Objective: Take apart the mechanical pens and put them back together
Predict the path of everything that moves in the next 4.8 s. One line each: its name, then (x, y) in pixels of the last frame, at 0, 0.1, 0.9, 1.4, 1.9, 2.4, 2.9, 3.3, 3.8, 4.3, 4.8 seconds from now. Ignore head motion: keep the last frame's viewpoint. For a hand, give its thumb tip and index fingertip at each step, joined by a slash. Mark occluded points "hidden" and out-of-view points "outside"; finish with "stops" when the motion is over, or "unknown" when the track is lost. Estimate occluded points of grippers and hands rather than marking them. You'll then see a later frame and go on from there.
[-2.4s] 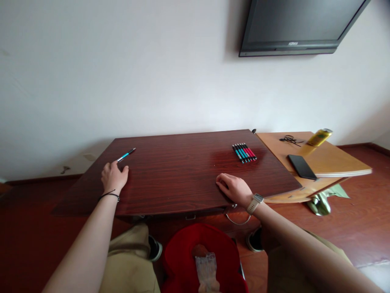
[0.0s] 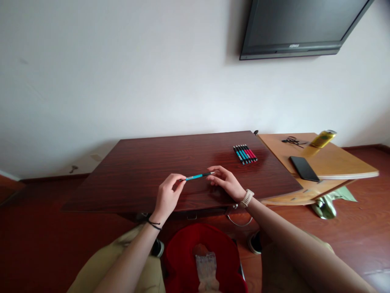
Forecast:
left hand: (184, 181)/(186, 180) (187, 182)/(189, 181) (191, 176)/(191, 176) (191, 177)/(193, 175) (188, 174)/(189, 172) (188, 174)/(187, 176) stops
right hand: (210, 178)/(209, 171) (210, 179)/(210, 175) (212, 172)/(216, 181) (212, 174)/(215, 180) (214, 172)/(215, 173) stops

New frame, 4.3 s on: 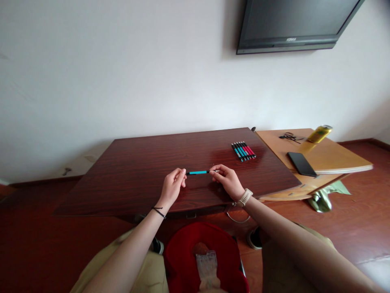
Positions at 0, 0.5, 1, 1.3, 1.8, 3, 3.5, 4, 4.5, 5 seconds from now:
blue pen barrel: (197, 173) (198, 172) (198, 172) (198, 171) (197, 172) (183, 170) (167, 163) (172, 166) stops
left hand: (185, 171)/(185, 180) (185, 171)/(185, 178) (186, 173)/(185, 172) (185, 173)/(185, 172) (184, 171)/(185, 175) (171, 166)/(170, 178) (156, 166)/(157, 170) (162, 169)/(162, 170) (162, 169)/(161, 169) (160, 168)/(159, 168)

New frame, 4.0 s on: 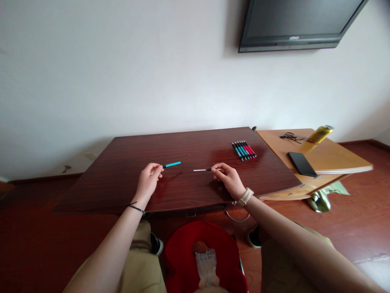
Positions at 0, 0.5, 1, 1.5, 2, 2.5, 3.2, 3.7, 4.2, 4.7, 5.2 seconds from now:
blue pen barrel: (172, 164) (172, 167) (170, 166) (160, 170) (161, 170) (162, 170) (161, 168) (164, 169) stops
thin white ink refill: (200, 170) (200, 170) (200, 170) (200, 170) (200, 170) (200, 170) (200, 171) (200, 170) (199, 171) (197, 175) (196, 177)
left hand: (162, 167)/(162, 169) (162, 167)/(162, 168) (160, 166)/(159, 166) (156, 163)/(155, 162) (159, 166)/(158, 163) (162, 167)/(160, 163) (168, 171)/(167, 169) (168, 173)/(168, 168) (164, 168)/(160, 159) (189, 181)/(191, 179) (188, 180)/(189, 182)

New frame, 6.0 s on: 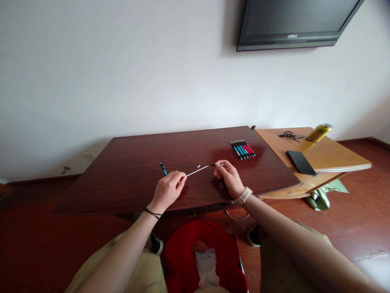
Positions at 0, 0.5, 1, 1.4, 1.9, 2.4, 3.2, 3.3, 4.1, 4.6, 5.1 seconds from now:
black pen grip section: (215, 164) (217, 164) (216, 168) (217, 168) (217, 168) (216, 170) (211, 178) stops
thin white ink refill: (197, 171) (196, 171) (195, 171) (194, 170) (184, 169) (184, 167) (187, 165) stops
left hand: (184, 179)/(185, 180) (183, 178)/(184, 179) (182, 177)/(184, 179) (182, 177)/(183, 180) (179, 177)/(179, 181) (183, 178)/(182, 181) (197, 192)/(204, 189) (196, 191)/(204, 188) (192, 176)/(194, 171) (192, 174)/(195, 171) (189, 179)/(193, 178)
right hand: (217, 164)/(217, 166) (220, 162)/(221, 164) (218, 166)/(214, 168) (213, 168)/(212, 167) (213, 169)/(212, 168) (209, 173)/(210, 171) (203, 183)/(204, 182) (203, 182)/(204, 182) stops

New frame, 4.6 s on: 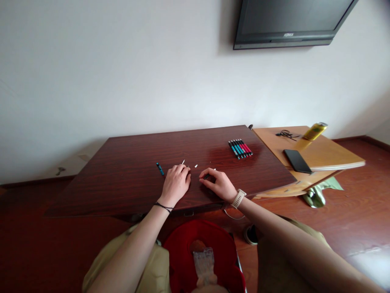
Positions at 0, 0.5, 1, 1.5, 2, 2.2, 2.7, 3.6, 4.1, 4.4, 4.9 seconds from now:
black pen grip section: (209, 177) (208, 177) (208, 174) (200, 178) (198, 181) (198, 181) (198, 182) (198, 184) (199, 181) stops
left hand: (189, 174)/(191, 171) (186, 180)/(189, 178) (185, 183)/(191, 178) (195, 185)/(197, 181) (195, 185)/(196, 184) (194, 185)/(195, 185) (194, 185)/(194, 188) (194, 185)/(192, 192) (194, 185)/(194, 185) stops

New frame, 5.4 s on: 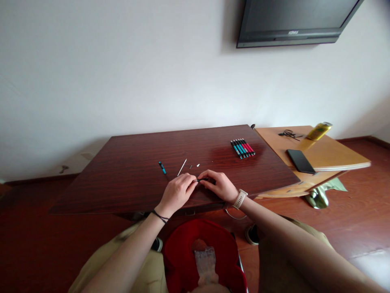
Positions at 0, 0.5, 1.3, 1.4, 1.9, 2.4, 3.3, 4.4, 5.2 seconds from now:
black pen grip section: (202, 180) (202, 180) (202, 180) (202, 180) (201, 179) (205, 174) (214, 159) (212, 162) (212, 162)
silver pen tip cone: hidden hidden hidden hidden (195, 181) (170, 167) (145, 169) (150, 170) hidden
left hand: (195, 183)/(197, 183) (196, 183)/(197, 183) (196, 183)/(195, 184) (196, 184)/(196, 183) (194, 182)/(194, 184) (168, 173)/(171, 170) (144, 170)/(147, 171) (149, 172)/(150, 171) (152, 164)/(152, 158)
right hand: (201, 182)/(199, 180) (202, 182)/(198, 180) (201, 182)/(198, 180) (201, 182)/(198, 180) (202, 182)/(199, 180) (205, 176)/(201, 173) (214, 159)/(213, 156) (212, 165)/(211, 161) (212, 167)/(212, 156)

